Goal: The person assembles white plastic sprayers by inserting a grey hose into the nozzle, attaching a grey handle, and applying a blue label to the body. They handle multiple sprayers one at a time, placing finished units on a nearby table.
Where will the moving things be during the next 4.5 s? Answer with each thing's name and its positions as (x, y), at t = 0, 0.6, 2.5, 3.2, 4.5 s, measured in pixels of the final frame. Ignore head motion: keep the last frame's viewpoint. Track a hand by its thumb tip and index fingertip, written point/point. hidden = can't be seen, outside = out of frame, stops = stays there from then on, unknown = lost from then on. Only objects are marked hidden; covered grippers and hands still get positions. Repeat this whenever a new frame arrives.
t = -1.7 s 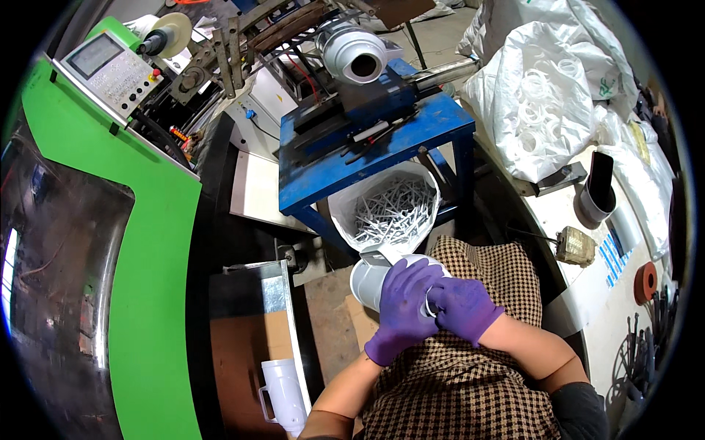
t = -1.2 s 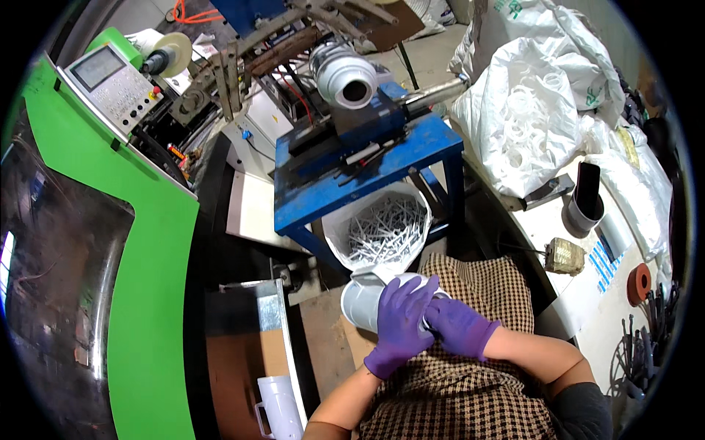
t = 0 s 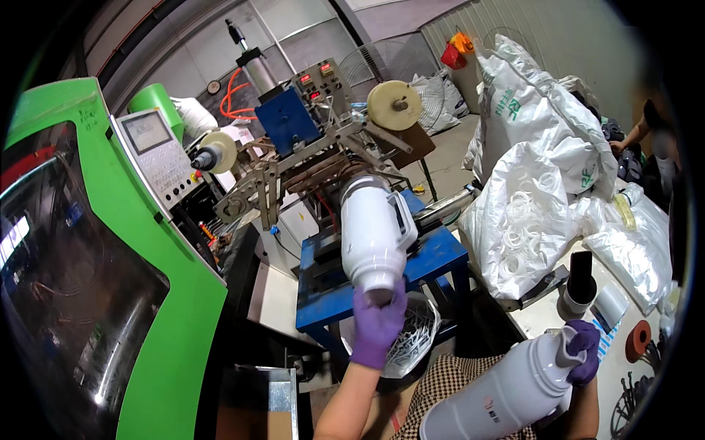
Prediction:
white plastic flask body: (507, 394) (491, 377) (463, 400) (456, 404) (452, 402)
white plastic flask body: (372, 233) (368, 196) (365, 201) stops
grey curved handle: hidden hidden (469, 270) (456, 264) (453, 275)
left hand: (349, 282)/(373, 272) (376, 226)/(384, 221) (444, 334)/(460, 316) (413, 312)/(419, 339) (417, 316)/(461, 320)
right hand: (562, 378)/(568, 349) (489, 375)/(493, 337) (486, 280)/(471, 283) (491, 333)/(479, 316) (497, 319)/(480, 292)

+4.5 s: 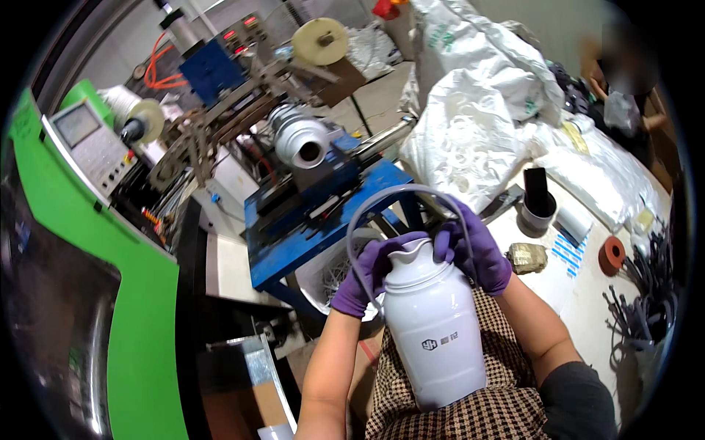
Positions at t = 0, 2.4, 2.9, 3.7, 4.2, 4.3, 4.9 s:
white plastic flask body: (275, 433) outside (253, 398) (246, 361) (255, 364) (260, 357) (381, 336)
left hand: (373, 237)/(422, 238) outside (253, 424)/(239, 416) (250, 344)/(239, 332) (258, 362)/(259, 360) (278, 368)/(278, 360) (414, 350)/(391, 317)
right hand: (461, 227)/(435, 203) (540, 212)/(536, 195) (540, 221)/(536, 203) (522, 249)/(516, 248) (462, 314)/(454, 310) (431, 320)/(423, 313) (412, 334)/(392, 316)

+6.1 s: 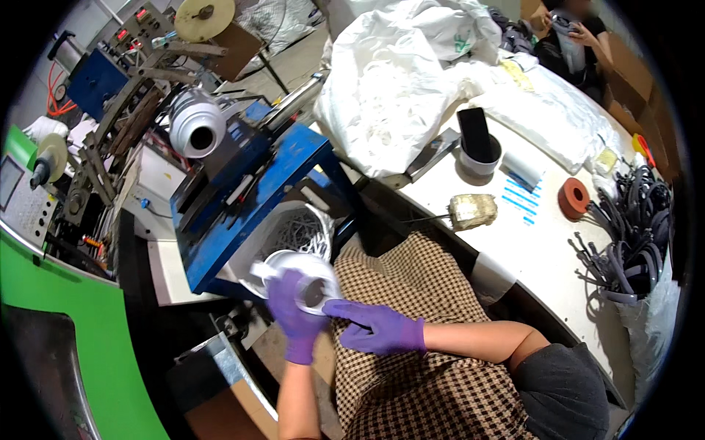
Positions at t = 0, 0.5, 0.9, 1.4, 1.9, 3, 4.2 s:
white plastic flask body: (300, 282) (296, 288) (341, 293) (341, 300) (313, 305) (284, 342) (284, 330)
small blue label: hidden hidden (448, 215) (315, 254) (278, 261) hidden hidden
white plastic ring: hidden hidden hidden hidden hidden (340, 298) (347, 320)
left hand: (326, 292)/(301, 277) (327, 342)/(297, 322) (367, 353)/(388, 353) (380, 362)/(393, 353) (342, 361)/(348, 344) (320, 339)/(283, 331) (351, 325)/(330, 297)
right hand: (348, 338)/(336, 313) (531, 227)/(535, 215) (451, 217)/(449, 214) (316, 247)/(319, 246) (337, 195)/(336, 177) (356, 287)/(348, 274) (361, 332)/(348, 326)

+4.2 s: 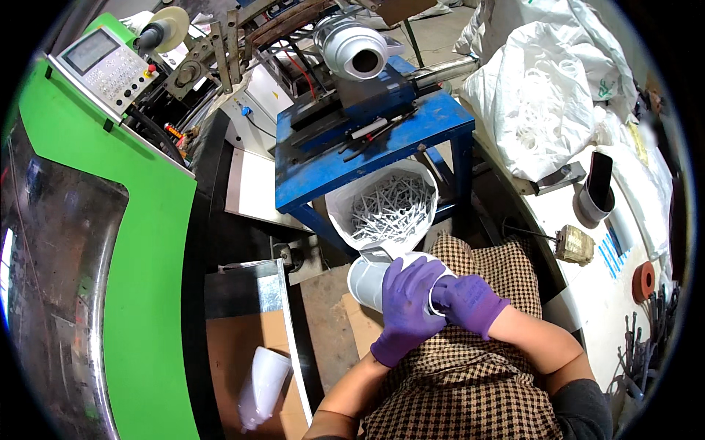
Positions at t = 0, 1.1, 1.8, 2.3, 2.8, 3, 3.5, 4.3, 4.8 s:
white plastic flask body: (351, 48) (503, 196) (502, 289) (558, 301) (455, 246) (463, 275) (484, 289) (477, 298) (478, 303)
white plastic flask body: (386, 283) (307, 164) (341, 48) (355, 45) stops
grey curved handle: hidden hidden hidden hidden hidden hidden (647, 169) (484, 117) (498, 119)
left hand: (442, 303)/(440, 267) (282, 247)/(309, 230) (349, 61)/(354, 70) (539, 328)/(552, 315) (438, 140)/(441, 136) (457, 172)/(462, 171) (450, 162)/(492, 173) (446, 195)/(465, 181) (466, 206)/(475, 191)
right hand: (444, 314)/(436, 303) (609, 200)/(591, 178) (518, 278)/(526, 245) (548, 203)/(551, 187) (636, 317)/(648, 305) unknown

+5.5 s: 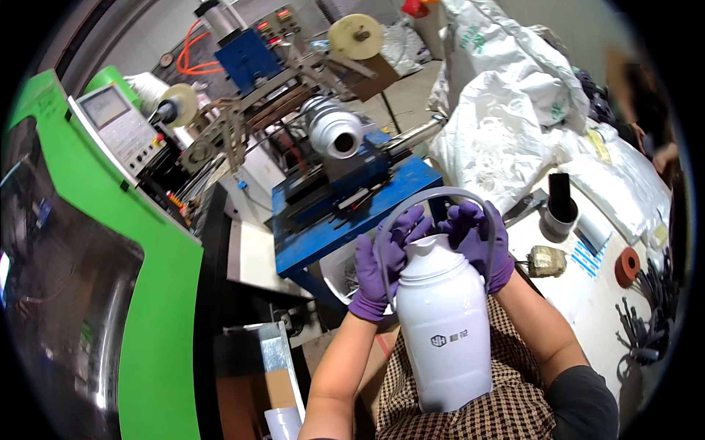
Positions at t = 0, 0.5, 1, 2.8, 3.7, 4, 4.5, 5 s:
white plastic flask body: (444, 326) (435, 325) (439, 327) hidden hidden (649, 161) stops
white plastic flask body: (283, 425) hidden hidden (273, 409) (328, 346) (393, 325) (381, 317) (388, 305)
grey curved handle: (438, 191) (402, 182) (400, 186) hidden hidden hidden hidden (634, 176)
left hand: (360, 232)/(420, 219) (390, 227)/(429, 227) (392, 221)/(434, 224) (266, 434)/(261, 436) (354, 352)/(338, 333) (435, 339)/(416, 314) (440, 336)/(433, 312) (444, 324)/(438, 307)
right hand: (490, 205)/(462, 207) (457, 234)/(445, 224) (455, 217)/(444, 224) (595, 215)/(593, 196) (458, 338)/(448, 320) (426, 364)/(413, 335) (433, 354)/(430, 341) (449, 343)/(444, 333)

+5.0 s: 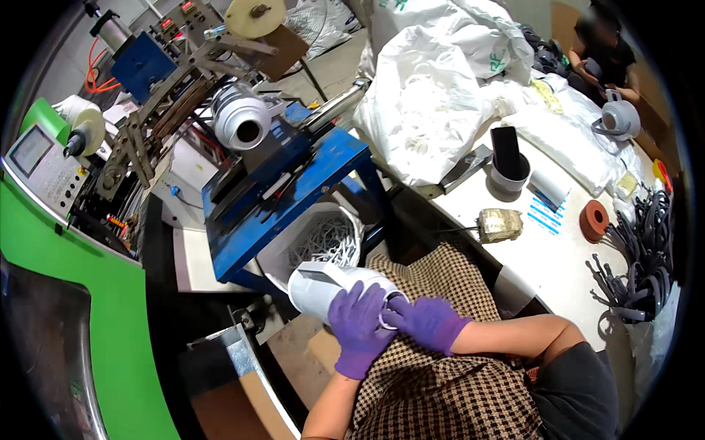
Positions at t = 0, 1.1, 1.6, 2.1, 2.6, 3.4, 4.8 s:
white plastic flask body: (334, 294) (366, 292) (369, 296) (356, 295) (326, 327) (328, 321) (250, 299)
small blue label: hidden (534, 212) (357, 237) (333, 248) hidden hidden hidden
left hand: (393, 310)/(382, 293) (398, 369)/(417, 358) (387, 347)/(418, 352) (372, 350)/(383, 339) (353, 350)/(320, 335) (360, 332)/(329, 309) (254, 372)/(262, 351)
right hand: (404, 327)/(397, 317) (535, 220)/(537, 217) (363, 235)/(365, 232) (380, 191)/(381, 176) (434, 115)/(429, 109) (363, 337)/(349, 326) (270, 156)/(269, 143)

